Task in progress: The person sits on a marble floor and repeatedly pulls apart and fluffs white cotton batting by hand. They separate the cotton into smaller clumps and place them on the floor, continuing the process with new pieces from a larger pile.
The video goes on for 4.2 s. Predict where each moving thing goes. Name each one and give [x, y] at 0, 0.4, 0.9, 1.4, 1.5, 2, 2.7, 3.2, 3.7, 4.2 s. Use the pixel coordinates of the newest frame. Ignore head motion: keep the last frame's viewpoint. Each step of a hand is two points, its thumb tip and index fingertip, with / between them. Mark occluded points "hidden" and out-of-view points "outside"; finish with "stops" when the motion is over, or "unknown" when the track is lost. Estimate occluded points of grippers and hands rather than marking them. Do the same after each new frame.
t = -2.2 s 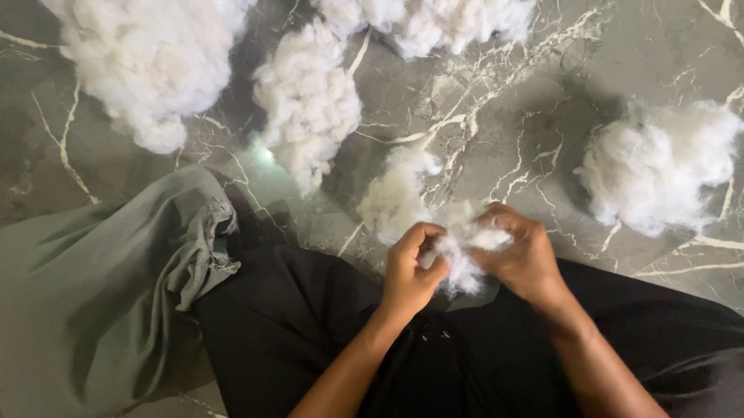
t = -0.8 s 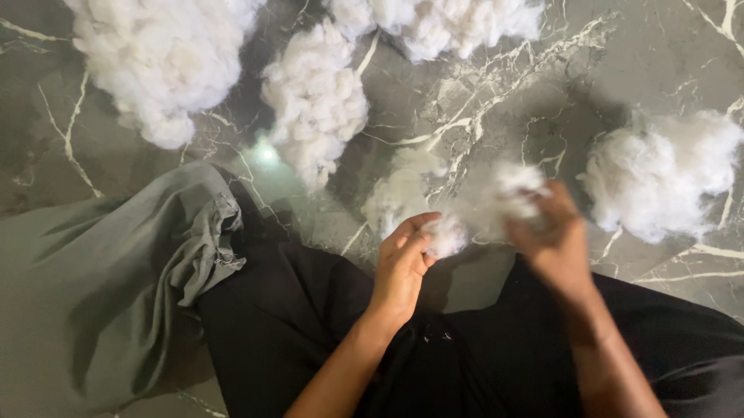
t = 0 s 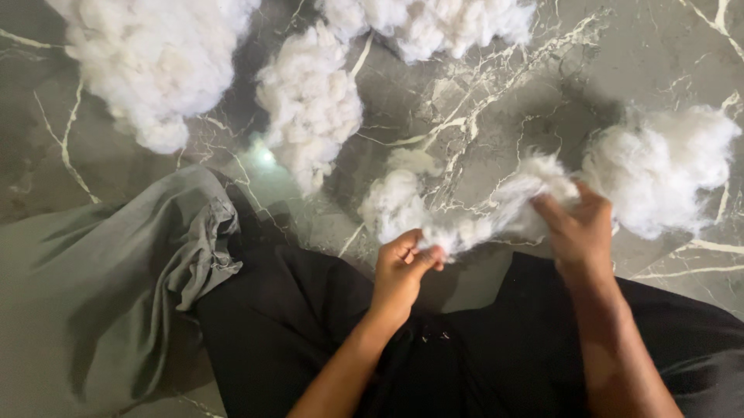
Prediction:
white cotton tuft: [494, 215] [457, 229] [477, 228] [464, 257] [463, 254] [467, 249] [483, 225] [455, 257] [442, 262] [467, 257]
left hand: [444, 249]/[448, 241] [443, 240]/[433, 236] [451, 252]/[440, 238] [453, 252]/[443, 245] [451, 254]/[447, 247] [451, 260]/[452, 260] [455, 257]/[456, 257] [459, 260]/[453, 242] [435, 274]/[435, 253] [467, 265]/[459, 264]
right hand: [530, 199]/[534, 184] [464, 242]/[464, 219] [495, 207]/[501, 198] [467, 258]/[461, 236] [468, 247]/[466, 226] [472, 244]/[471, 227] [498, 210]/[499, 199] [462, 258]/[461, 238] [552, 197]/[548, 193] [496, 224]/[498, 211]

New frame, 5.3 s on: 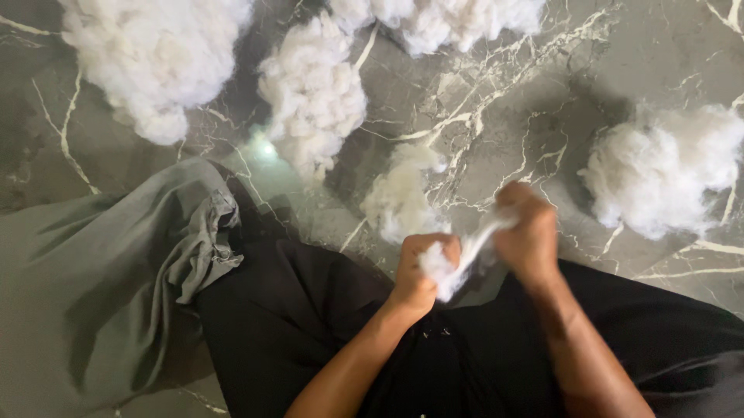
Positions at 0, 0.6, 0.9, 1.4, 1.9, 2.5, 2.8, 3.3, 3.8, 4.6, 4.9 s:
white cotton tuft: [453, 260] [443, 273] [456, 265] [451, 271] [477, 248] [443, 253] [449, 256] [424, 237] [445, 256] [454, 255] [442, 271]
left hand: [439, 272]/[446, 282] [395, 244]/[423, 245] [452, 252]/[444, 238] [457, 272]/[452, 259] [450, 248]/[448, 225] [445, 242]/[442, 234] [449, 246]/[445, 232] [413, 218]/[406, 207] [449, 251]/[446, 240] [452, 246]/[447, 242] [439, 256]/[437, 248]
right hand: [508, 215]/[510, 204] [458, 262]/[453, 243] [467, 249]/[464, 237] [508, 191]/[516, 187] [523, 207]/[508, 196] [469, 245]/[461, 224] [467, 245]/[464, 228] [515, 232]/[508, 221] [497, 204]/[497, 199] [472, 224]/[472, 218] [528, 183]/[528, 179]

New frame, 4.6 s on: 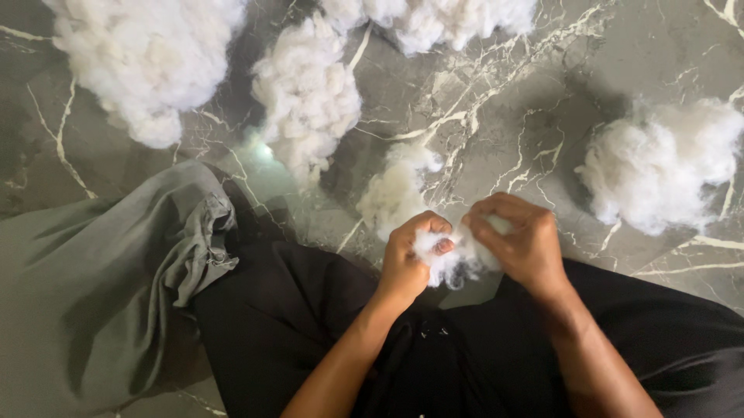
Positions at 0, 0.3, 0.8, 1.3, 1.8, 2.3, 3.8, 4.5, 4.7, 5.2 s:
white cotton tuft: [453, 252] [442, 269] [446, 252] [454, 255] [451, 254] [445, 260] [466, 246] [448, 255] [461, 247] [444, 247]
left hand: [451, 243]/[446, 240] [438, 254]/[436, 246] [425, 236]/[425, 220] [445, 244]/[444, 232] [450, 245]/[443, 234] [443, 256]/[448, 247] [449, 240]/[451, 233] [452, 258]/[448, 250] [463, 254]/[451, 244] [448, 242]/[441, 238]
right hand: [471, 221]/[471, 215] [528, 179]/[528, 175] [472, 243]/[467, 232] [467, 242]/[463, 229] [467, 241]/[463, 231] [535, 194]/[529, 185] [496, 230]/[485, 216] [589, 180]/[581, 167] [520, 224]/[506, 216] [542, 206]/[531, 202]

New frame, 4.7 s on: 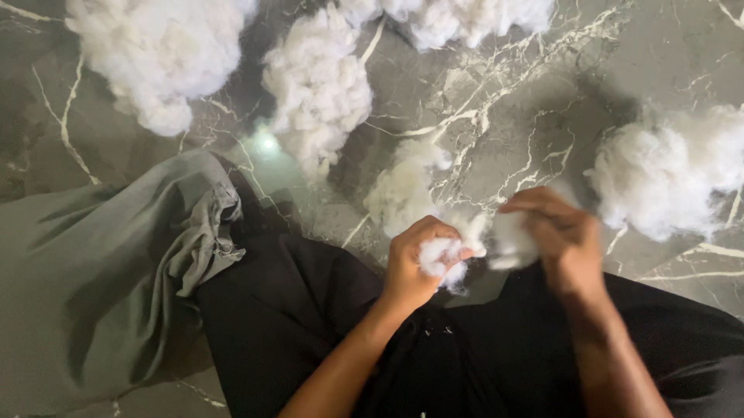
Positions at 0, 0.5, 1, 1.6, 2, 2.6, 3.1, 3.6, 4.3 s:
white cotton tuft: [465, 247] [447, 247] [459, 256] [455, 260] [458, 248] [453, 262] [444, 252] [446, 236] [463, 254]
left hand: [466, 254]/[455, 243] [453, 242]/[445, 237] [461, 258]/[458, 232] [464, 256]/[456, 244] [463, 248]/[452, 235] [459, 263]/[452, 252] [449, 251]/[451, 232] [458, 244]/[439, 214] [463, 256]/[462, 237]
right hand: [525, 226]/[511, 217] [547, 209]/[536, 204] [478, 245]/[475, 235] [479, 244]/[475, 236] [519, 220]/[511, 211] [539, 190]/[546, 178] [499, 207]/[498, 198] [464, 248]/[465, 209] [510, 212]/[503, 196]

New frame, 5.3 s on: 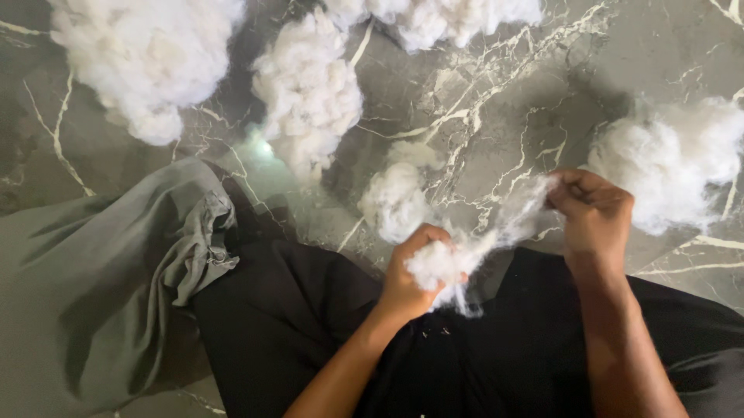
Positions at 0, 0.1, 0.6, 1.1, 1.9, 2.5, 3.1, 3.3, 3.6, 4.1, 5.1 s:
white cotton tuft: [453, 260] [456, 252] [448, 252] [451, 253] [440, 253] [437, 253] [444, 252] [441, 254] [436, 249] [414, 223] [442, 261]
left hand: [457, 272]/[453, 248] [461, 267]/[451, 234] [470, 266]/[454, 232] [472, 266]/[453, 237] [449, 249]/[440, 233] [450, 259]/[438, 237] [456, 258]/[446, 239] [459, 259]/[448, 239] [449, 251]/[440, 233] [419, 218]/[412, 204] [430, 260]/[431, 232]
right hand: [547, 192]/[540, 181] [529, 207]/[519, 195] [477, 243]/[474, 229] [501, 227]/[494, 214] [472, 262]/[468, 241] [468, 242]/[467, 231] [486, 245]/[480, 234] [467, 251]/[466, 234] [463, 247]/[460, 237] [518, 262]/[509, 252] [481, 250]/[476, 238]

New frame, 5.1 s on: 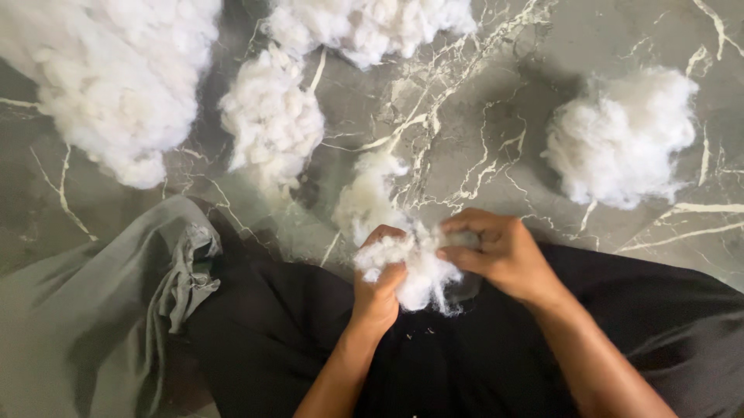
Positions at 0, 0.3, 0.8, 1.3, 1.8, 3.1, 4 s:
white cotton tuft: [412, 265] [429, 268] [513, 305] [546, 165] [531, 163] stops
small white cotton clump: [369, 195] [369, 195] [369, 195] [369, 195] [369, 195] [403, 241] [418, 241]
left hand: [405, 266]/[404, 239] [430, 265]/[427, 240] [504, 293]/[501, 263] [519, 188]/[512, 154] [492, 191]/[481, 169] [359, 250]/[380, 225] [398, 246]/[395, 225]
right hand: [451, 249]/[446, 239] [458, 254]/[449, 243] [618, 175]/[614, 169] [605, 185]/[624, 151] [646, 198]/[670, 146] [463, 216]/[452, 206] [461, 240]/[450, 207]

